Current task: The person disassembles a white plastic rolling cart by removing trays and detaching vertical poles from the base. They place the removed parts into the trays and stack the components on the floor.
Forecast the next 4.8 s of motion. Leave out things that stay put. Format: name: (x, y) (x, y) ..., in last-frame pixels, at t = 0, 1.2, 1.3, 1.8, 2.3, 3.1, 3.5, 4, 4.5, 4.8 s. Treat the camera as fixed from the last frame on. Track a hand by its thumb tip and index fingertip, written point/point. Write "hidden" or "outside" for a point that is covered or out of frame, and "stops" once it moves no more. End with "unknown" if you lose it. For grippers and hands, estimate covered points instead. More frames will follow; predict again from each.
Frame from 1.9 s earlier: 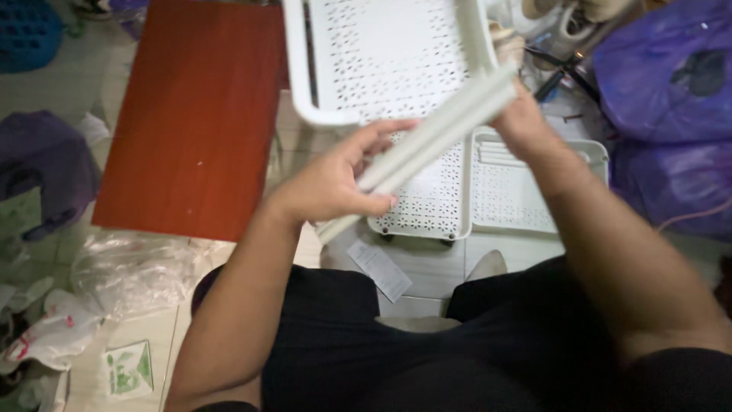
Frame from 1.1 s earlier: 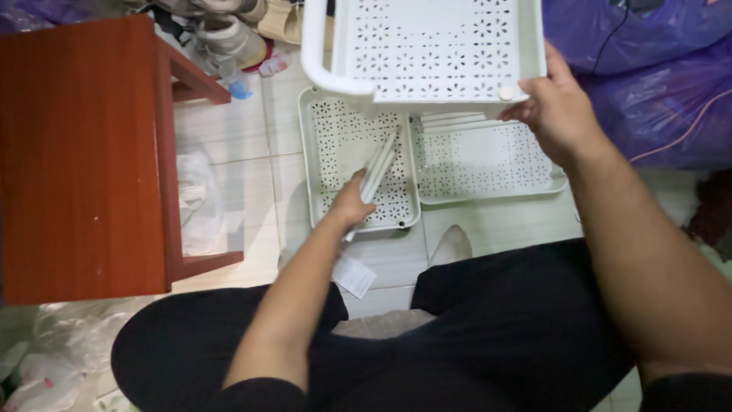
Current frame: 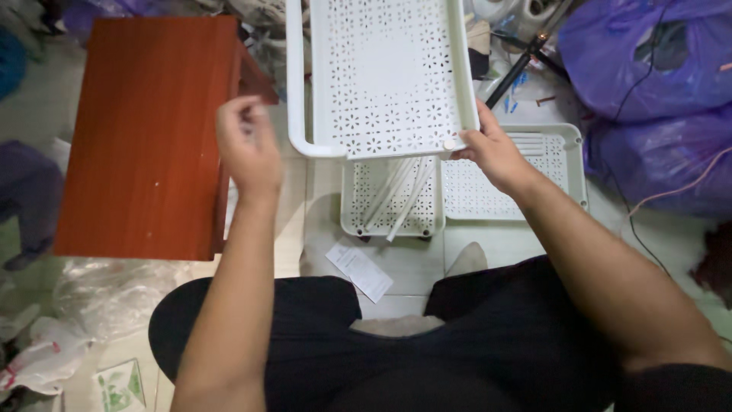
white perforated cart tray with handle: (387, 63) (300, 102) (304, 104) (296, 102) (291, 96) (289, 87) (332, 101) (354, 106) (390, 125) (385, 149)
bunch of white plastic poles: (398, 195) (390, 188) (392, 188) (392, 181) (392, 182) (480, 163) (500, 197) (482, 195) stops
single white plastic pole: hidden hidden hidden hidden hidden hidden hidden (504, 191) (537, 107) (510, 132)
left hand: (276, 120)/(271, 114) (290, 126)/(292, 126) (275, 124)/(284, 127) (256, 124)/(267, 130) (244, 120)/(256, 121) (225, 111)/(236, 96) (257, 115)/(270, 97) (275, 115)/(291, 100) (278, 127)/(296, 115) (284, 146)/(297, 138)
right hand: (464, 133)/(464, 96) (403, 214)/(398, 214) (405, 209)/(400, 208) (410, 191)/(392, 177) (403, 195)/(395, 187) (492, 173)/(491, 173) (508, 205)/(506, 202) (507, 188)/(500, 181) (510, 96)/(491, 98) (483, 126)/(475, 123)

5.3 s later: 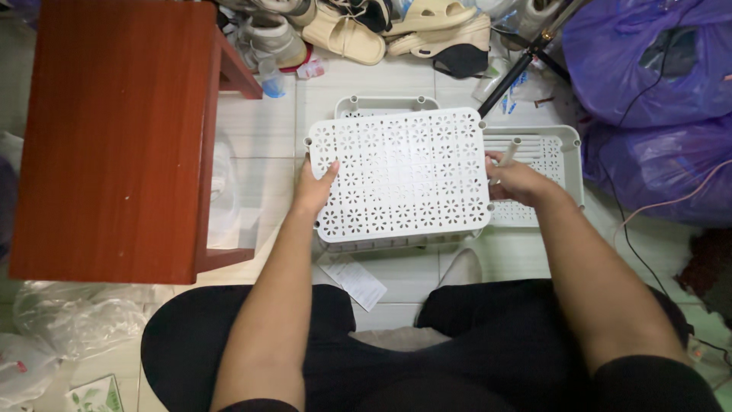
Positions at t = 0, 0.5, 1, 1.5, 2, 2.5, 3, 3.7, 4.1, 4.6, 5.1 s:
white perforated cart tray with handle: (399, 175) (395, 186) (394, 205) (400, 208) (393, 209) (393, 204) (399, 173) (403, 159) stops
single white plastic pole: (504, 164) (490, 178) (503, 174) (497, 153) (441, 180) (480, 184) (497, 150) (510, 136) (548, 116) (543, 112) (536, 106)
left hand: (336, 165)/(324, 150) (346, 180)/(316, 149) (345, 196)/(322, 157) (366, 174)/(350, 140) (408, 182)/(407, 163) (333, 184)/(313, 191) (334, 160)/(317, 169) (398, 182)/(393, 154) (401, 207)/(436, 186) stops
right hand: (482, 161)/(476, 157) (471, 177)/(467, 175) (485, 173)/(485, 175) (489, 170)/(492, 157) (450, 189)/(455, 185) (458, 189)/(459, 191) (474, 149)/(480, 160) (493, 138)/(505, 143) (535, 121)/(528, 110) (532, 118)/(524, 114) (527, 108)/(522, 112)

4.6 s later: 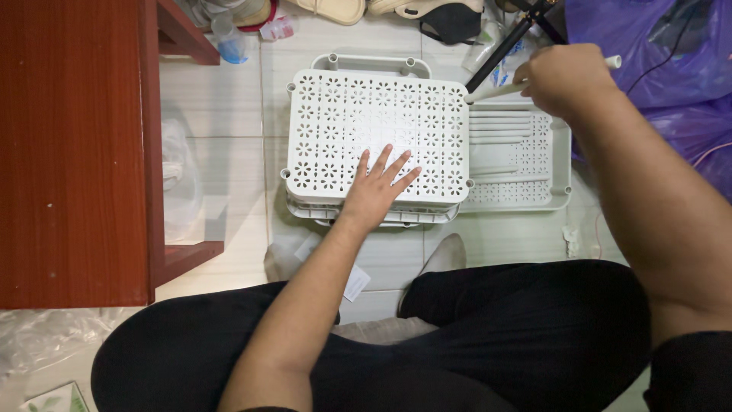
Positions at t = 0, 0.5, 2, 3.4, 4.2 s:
single white plastic pole: (541, 81) (534, 74) (510, 55) (501, 58) (478, 50)
right hand: (530, 90)/(521, 83) (525, 76)/(518, 81) (520, 42)/(526, 33) (505, 46)/(518, 32) (477, 175)/(484, 186)

